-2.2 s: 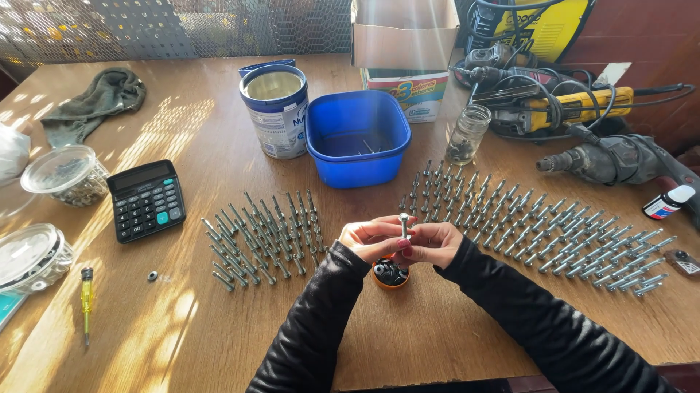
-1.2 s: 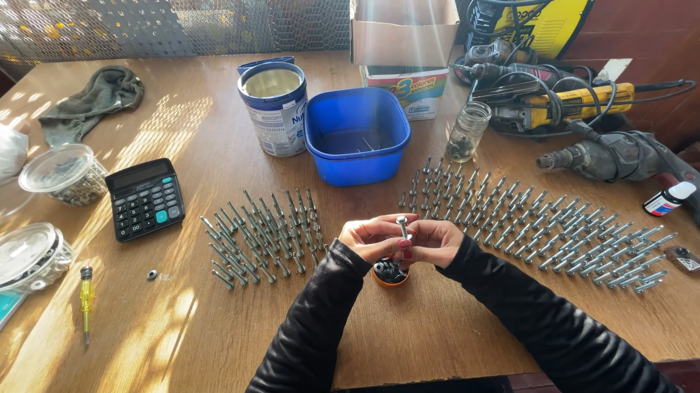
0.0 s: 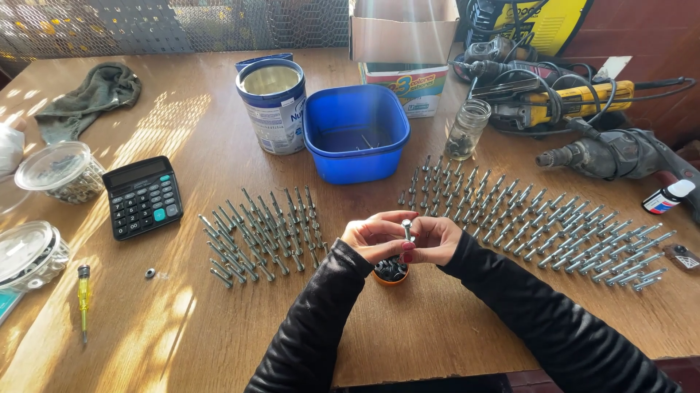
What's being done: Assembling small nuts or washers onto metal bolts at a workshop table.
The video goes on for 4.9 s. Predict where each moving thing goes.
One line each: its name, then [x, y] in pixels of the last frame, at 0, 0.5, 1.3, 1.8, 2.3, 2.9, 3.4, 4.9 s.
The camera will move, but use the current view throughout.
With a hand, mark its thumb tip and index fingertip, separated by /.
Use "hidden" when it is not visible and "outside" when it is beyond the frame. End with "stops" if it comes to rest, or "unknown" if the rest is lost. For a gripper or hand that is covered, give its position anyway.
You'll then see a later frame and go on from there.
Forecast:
right hand: [404, 258]/[405, 241] [402, 251]/[396, 243] [400, 256]/[401, 247] [406, 248]/[393, 242] [404, 242]/[391, 240] [402, 252]/[401, 241] [403, 242]/[395, 240] [399, 253]/[396, 250]

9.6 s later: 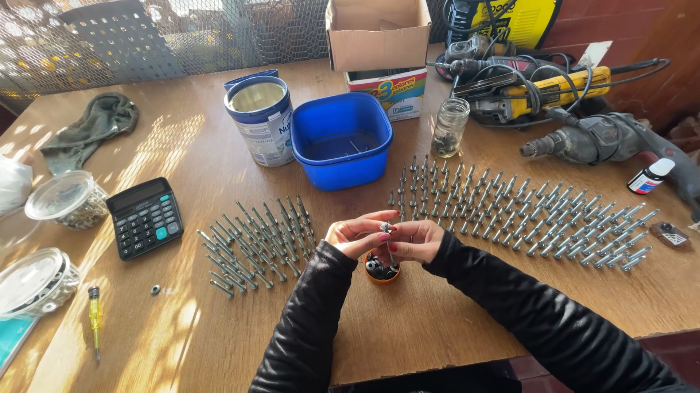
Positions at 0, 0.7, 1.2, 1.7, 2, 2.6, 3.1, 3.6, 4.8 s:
silver bolt with washer: [386, 236] [387, 236] [390, 240] [389, 240] [390, 240] [389, 239] [385, 238] [387, 237] [394, 198]
left hand: [394, 240]/[394, 229] [391, 240]/[391, 228] [397, 246]/[396, 232] [395, 242]/[395, 230] [395, 245]/[395, 232] [397, 244]/[397, 231] [390, 238]/[390, 225] [394, 238]/[393, 227] [400, 273]/[395, 260]
right hand: [385, 248]/[379, 240] [383, 250]/[380, 242] [384, 264]/[388, 247] [387, 253]/[379, 243] [386, 259]/[386, 245] [384, 261]/[384, 247] [384, 251]/[377, 244] [385, 253]/[382, 245] [394, 213]/[387, 208]

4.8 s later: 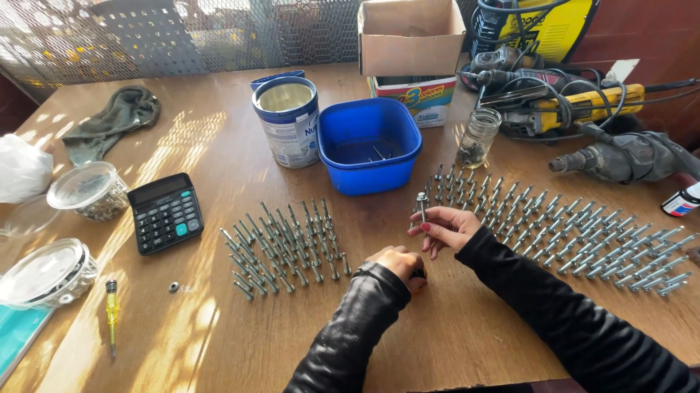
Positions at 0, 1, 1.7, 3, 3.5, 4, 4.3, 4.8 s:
silver bolt: [346, 264] [346, 264] [347, 261] [413, 223] [416, 224] [428, 220] [427, 223] [422, 217]
small black and metal washer: hidden hidden hidden [390, 216] [394, 218] [410, 225] [413, 231] [402, 222]
left hand: [422, 284]/[418, 271] [417, 272]/[412, 270] [415, 266]/[414, 262] [390, 216]/[390, 214] [394, 217]/[392, 215] [413, 226]/[410, 223] [423, 238]/[416, 222] [411, 230]/[401, 211]
right hand: [422, 223]/[414, 218] [373, 148]/[367, 148] [347, 262]/[341, 255] [423, 229]/[422, 223] [429, 229]/[428, 224] [443, 219]/[445, 210] [443, 213]/[442, 207] [440, 215]/[432, 204]

